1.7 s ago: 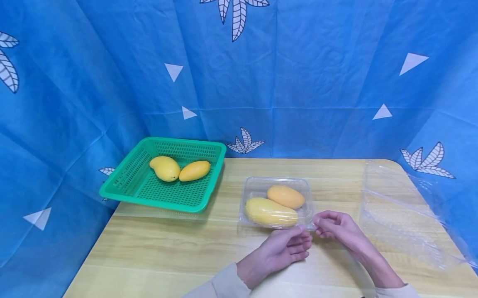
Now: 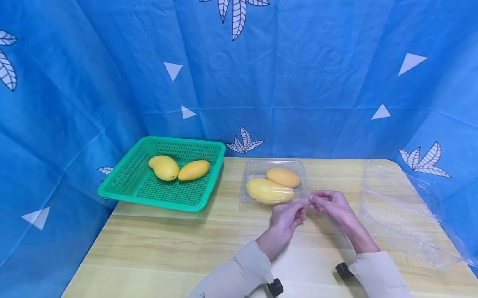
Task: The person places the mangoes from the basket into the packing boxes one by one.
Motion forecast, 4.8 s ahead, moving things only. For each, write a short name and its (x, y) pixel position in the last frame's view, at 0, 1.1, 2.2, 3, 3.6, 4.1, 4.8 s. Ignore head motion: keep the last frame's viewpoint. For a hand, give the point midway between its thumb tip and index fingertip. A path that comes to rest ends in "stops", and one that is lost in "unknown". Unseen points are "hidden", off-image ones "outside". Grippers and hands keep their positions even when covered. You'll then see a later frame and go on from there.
left hand: (303, 204) (303, 202) (283, 202) (256, 205) (238, 188) (245, 185) (245, 185)
right hand: (309, 197) (308, 196) (308, 195) (310, 193) (310, 192) (311, 190) (314, 188)

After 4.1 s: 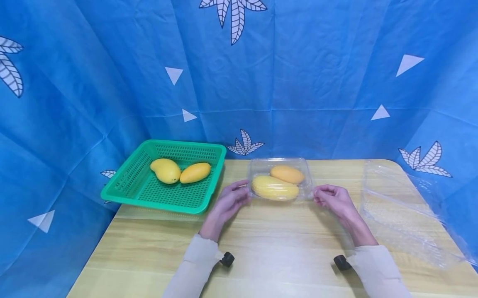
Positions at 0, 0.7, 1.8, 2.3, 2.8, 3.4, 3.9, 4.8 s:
right hand: (312, 191) (314, 189) (288, 207) (269, 205) (261, 203) (256, 195) (252, 194) (251, 194)

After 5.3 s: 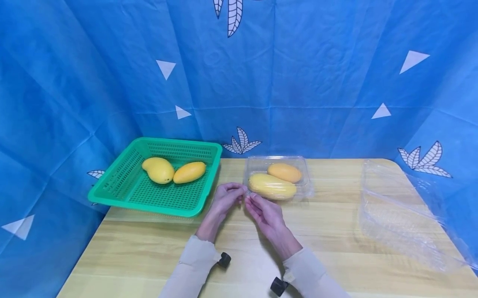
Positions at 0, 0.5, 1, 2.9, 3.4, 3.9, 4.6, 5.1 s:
clear plastic box with two mangoes: (277, 179) (277, 179) (277, 178) (270, 168) (274, 165) (280, 166) (284, 166) (286, 167)
empty clear clamshell box: (406, 214) (406, 214) (406, 214) (406, 214) hidden hidden (406, 225) (404, 231)
left hand: (243, 189) (243, 189) (243, 191) (241, 182) (244, 180) (248, 180) (253, 178) (254, 178)
right hand: (248, 195) (257, 201) (285, 203) unknown

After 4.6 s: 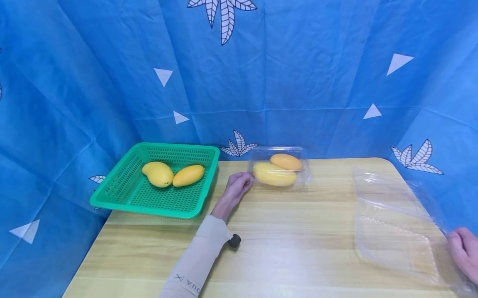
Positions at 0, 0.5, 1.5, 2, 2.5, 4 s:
clear plastic box with two mangoes: (279, 167) (281, 167) (294, 166) (299, 166) (307, 167) (340, 171)
empty clear clamshell box: (399, 221) (397, 227) hidden hidden hidden (354, 245)
left hand: (250, 180) (251, 179) (264, 179) (270, 179) (278, 181) (313, 183)

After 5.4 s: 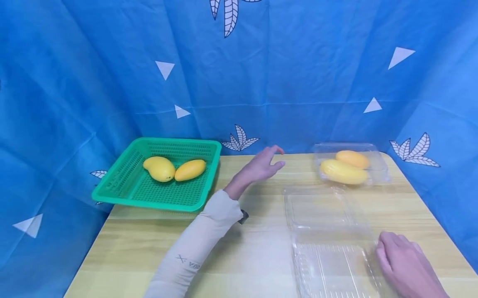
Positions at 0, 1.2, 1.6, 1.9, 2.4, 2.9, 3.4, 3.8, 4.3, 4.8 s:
empty clear clamshell box: (329, 238) (298, 226) (290, 217) (284, 211) (278, 199) (277, 191) stops
left hand: (282, 159) (218, 154) (190, 146) (178, 140) (172, 140) (165, 144) (162, 147) (164, 150) (169, 150) (168, 153)
right hand: (380, 250) (337, 232) (329, 222) (323, 214) (315, 202) (309, 194) (307, 192) stops

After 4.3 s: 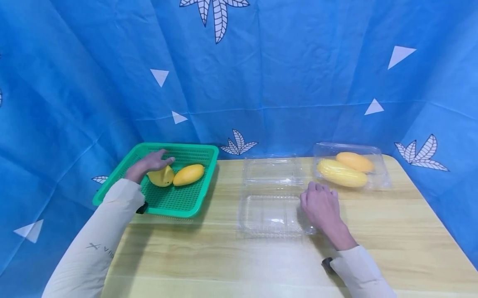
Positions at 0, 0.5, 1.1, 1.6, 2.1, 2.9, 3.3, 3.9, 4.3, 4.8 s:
plump yellow mango: (161, 175) (161, 175) (162, 176) (163, 176) (162, 177) (158, 184) (156, 186) (150, 174) (157, 168) (164, 165)
left hand: (166, 156) (166, 158) (164, 161) (166, 169) (163, 167) (164, 172) (162, 175) (160, 162) (164, 155) (171, 150)

